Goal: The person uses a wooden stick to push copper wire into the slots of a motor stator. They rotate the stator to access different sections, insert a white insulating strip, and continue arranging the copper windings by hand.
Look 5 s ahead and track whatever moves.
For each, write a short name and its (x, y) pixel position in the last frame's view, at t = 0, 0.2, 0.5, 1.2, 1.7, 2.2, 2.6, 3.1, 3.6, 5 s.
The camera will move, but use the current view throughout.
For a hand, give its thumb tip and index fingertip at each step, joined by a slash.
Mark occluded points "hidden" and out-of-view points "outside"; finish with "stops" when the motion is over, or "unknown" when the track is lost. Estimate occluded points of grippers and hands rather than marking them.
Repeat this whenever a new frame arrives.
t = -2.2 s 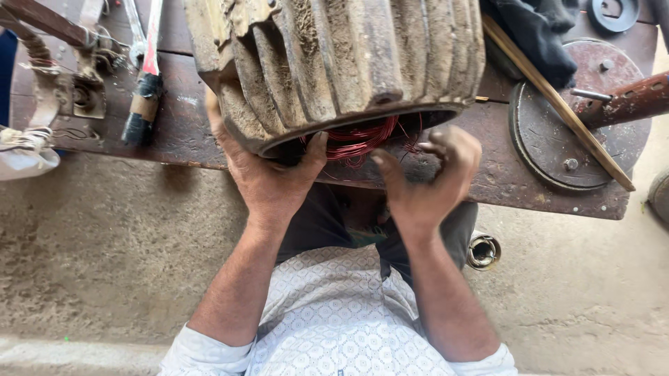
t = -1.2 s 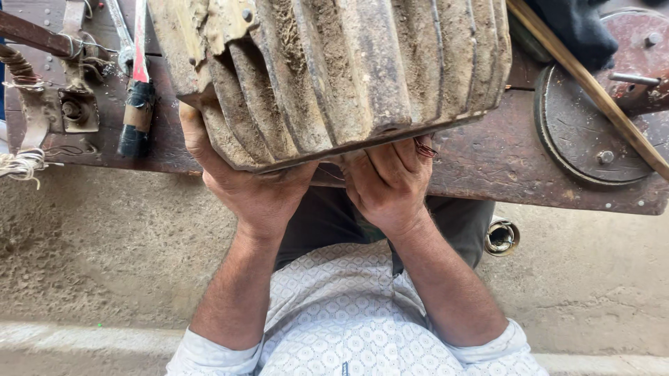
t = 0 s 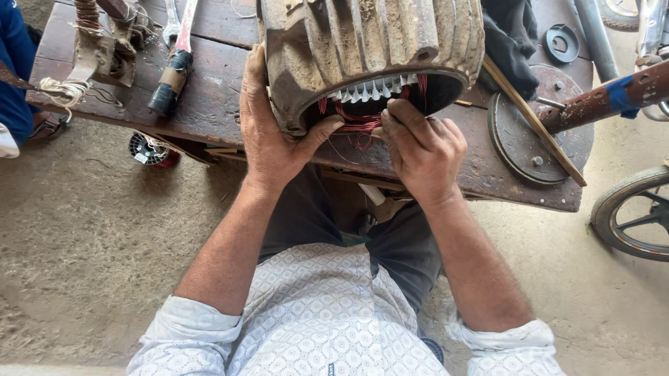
copper wire coil: (361, 119) (368, 121) (368, 121) (368, 121) (368, 121) (368, 120) (367, 121) (374, 121) (378, 121) (391, 108)
left hand: (342, 127)/(259, 58) (319, 144)/(252, 83) (327, 186)/(320, 174) (336, 179)/(333, 166) (343, 182)/(340, 168) (329, 174)/(326, 161) (346, 158)/(348, 135) (353, 147)/(356, 110) (360, 136)/(362, 120) (391, 123)/(369, 122)
right hand: (377, 130)/(385, 122) (384, 153)/(396, 148) (368, 167)/(385, 158) (391, 140)/(415, 133) (409, 128)/(406, 121) (392, 151)/(400, 152) (361, 170)/(388, 165) (374, 162)/(411, 161) (402, 143)/(417, 145) (401, 156)/(403, 139)

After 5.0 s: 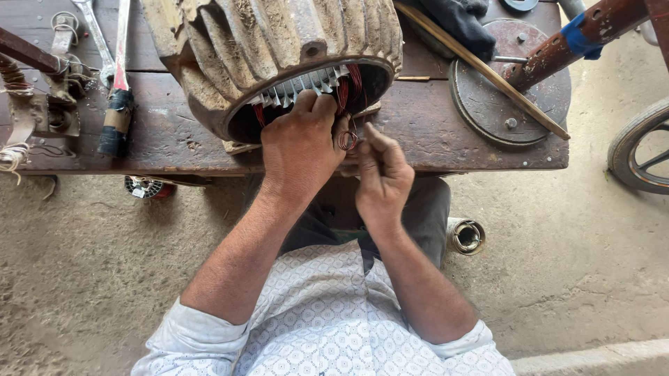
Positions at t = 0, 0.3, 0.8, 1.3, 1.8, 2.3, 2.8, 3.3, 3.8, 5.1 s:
left hand: (347, 114)/(324, 118) (341, 121)/(327, 116) (328, 157)/(326, 111) (328, 146)/(325, 115) (321, 141)/(321, 119) (323, 152)/(322, 116) (322, 141)/(318, 122) (317, 134)/(318, 121) (322, 134)/(320, 116) (331, 133)/(326, 115)
right hand: (364, 145)/(363, 127) (348, 146)/(350, 130) (344, 136)/(346, 124) (338, 136)/(336, 126) (343, 126)/(333, 123) (345, 129)/(338, 125) (342, 124)/(336, 123) (339, 131)/(337, 123) (337, 127)/(354, 123) (347, 110)/(351, 104)

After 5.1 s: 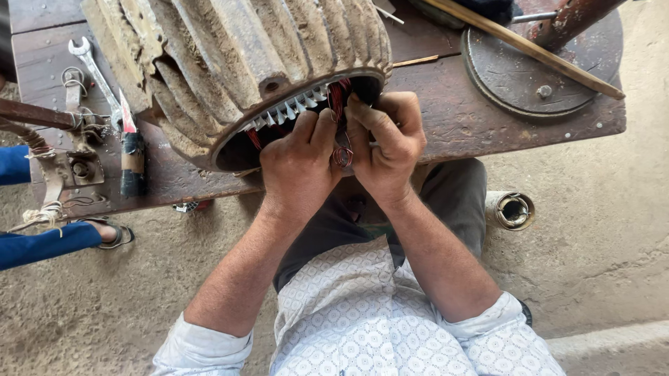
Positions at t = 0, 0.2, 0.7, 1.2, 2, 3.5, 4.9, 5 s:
finned metal motor stator: (246, 65) (246, 65) (246, 65) (246, 65) (246, 65) (246, 65) (260, 38) (261, 38)
copper wire coil: (338, 104) (337, 102) (304, 132) (311, 127) (308, 124) stops
left hand: (338, 133)/(328, 116) (329, 129)/(325, 114) (282, 186)/(273, 182) (309, 167)/(325, 162) (291, 180)/(291, 157) (254, 182)/(241, 176) outside outside
right hand: (348, 109)/(350, 102) (353, 110)/(355, 99) (349, 149)/(364, 130) (391, 115)/(403, 90) (300, 168)/(310, 149) (349, 147)/(373, 133) (344, 109)/(379, 78) (355, 104)/(376, 86)

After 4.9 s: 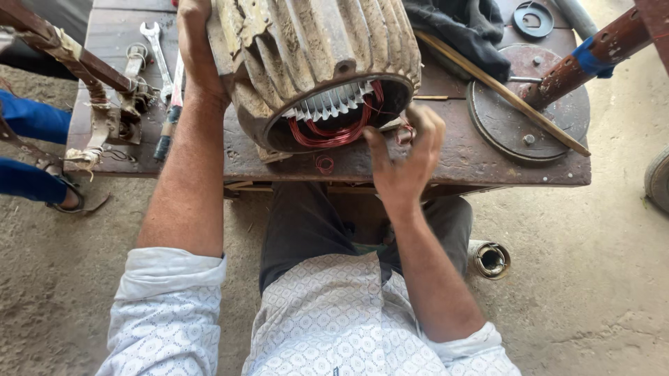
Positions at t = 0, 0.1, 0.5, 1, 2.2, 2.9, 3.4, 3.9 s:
finned metal motor stator: (316, 54) (316, 54) (317, 59) (316, 70) (310, 36) (303, 43) (306, 56) (297, 57)
copper wire coil: (332, 134) (332, 134) (335, 137) (334, 137) (288, 121) stops
left hand: outside outside outside (188, 4)/(214, 8) outside outside (204, 109)/(202, 69) (207, 77)/(202, 52)
right hand: (368, 125)/(403, 105) (378, 123)/(399, 110) (374, 117)/(385, 99) (374, 115)/(380, 107) (371, 51)/(376, 54) (340, 3)/(348, 28) (411, 29)/(401, 63) (286, 189)/(335, 149)

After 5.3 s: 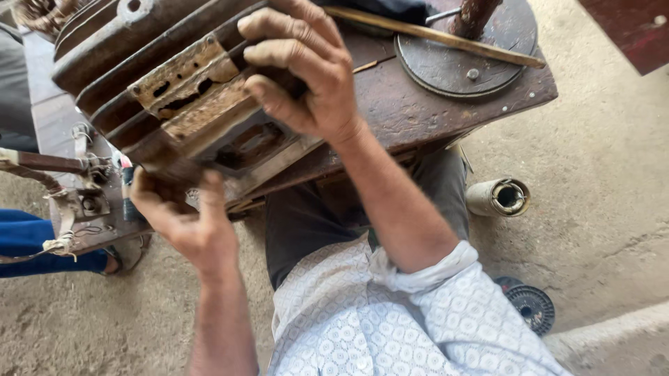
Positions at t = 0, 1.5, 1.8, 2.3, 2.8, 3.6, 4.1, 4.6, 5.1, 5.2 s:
finned metal motor stator: (193, 89) (232, 63) (219, 69) (210, 55) (229, 72) (228, 74) (223, 89) stops
copper wire coil: (156, 169) (156, 169) (156, 169) (156, 169) (156, 169) (244, 152) (255, 149) (267, 147) (263, 159) (260, 159)
left hand: (209, 176)/(150, 166) (302, 181)/(265, 153) (138, 153)/(135, 141) (101, 88)/(120, 57) (190, 140)/(141, 105) (218, 126)/(144, 114) (247, 178)/(227, 160) (264, 172)/(252, 154) (257, 165)/(257, 131) (255, 160)/(252, 127)
right hand: (239, 89)/(249, 59) outside (299, 118)/(332, 40) (264, 136)/(251, 61) (292, 114)/(292, 36) (296, 116)/(313, 37) (313, 178)/(314, 167) (295, 167)/(287, 157) (283, 157)/(280, 138) (284, 156)/(284, 140)

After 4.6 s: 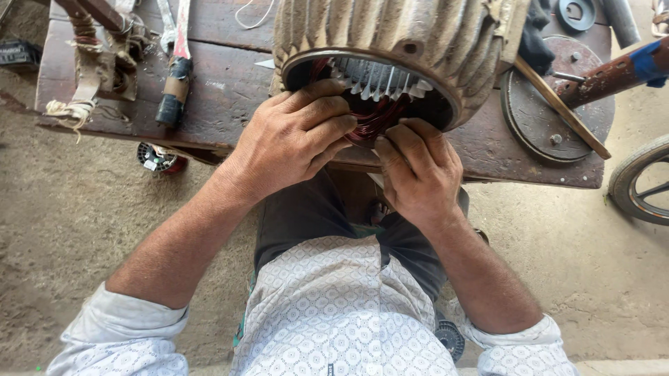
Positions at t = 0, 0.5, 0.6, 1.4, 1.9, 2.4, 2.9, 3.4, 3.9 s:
copper wire coil: (371, 120) (352, 129) (349, 127) (353, 125) (349, 128) (350, 123) (352, 123) (353, 118) (354, 112)
left hand: (350, 143)/(351, 120) (339, 131)/(364, 99) (341, 126)/(362, 92) (336, 127)/(364, 92) (347, 113)/(367, 78) (349, 156)/(372, 84) (353, 152)/(370, 82) (357, 140)/(365, 97) (324, 130)/(262, 59)
right hand: (375, 151)/(378, 138) (365, 135)/(374, 115) (366, 134)/(375, 119) (372, 137)/(379, 123) (357, 126)/(371, 121) (356, 147)/(371, 122) (361, 140)/(365, 132) (353, 124)/(364, 127) (409, 157)/(447, 136)

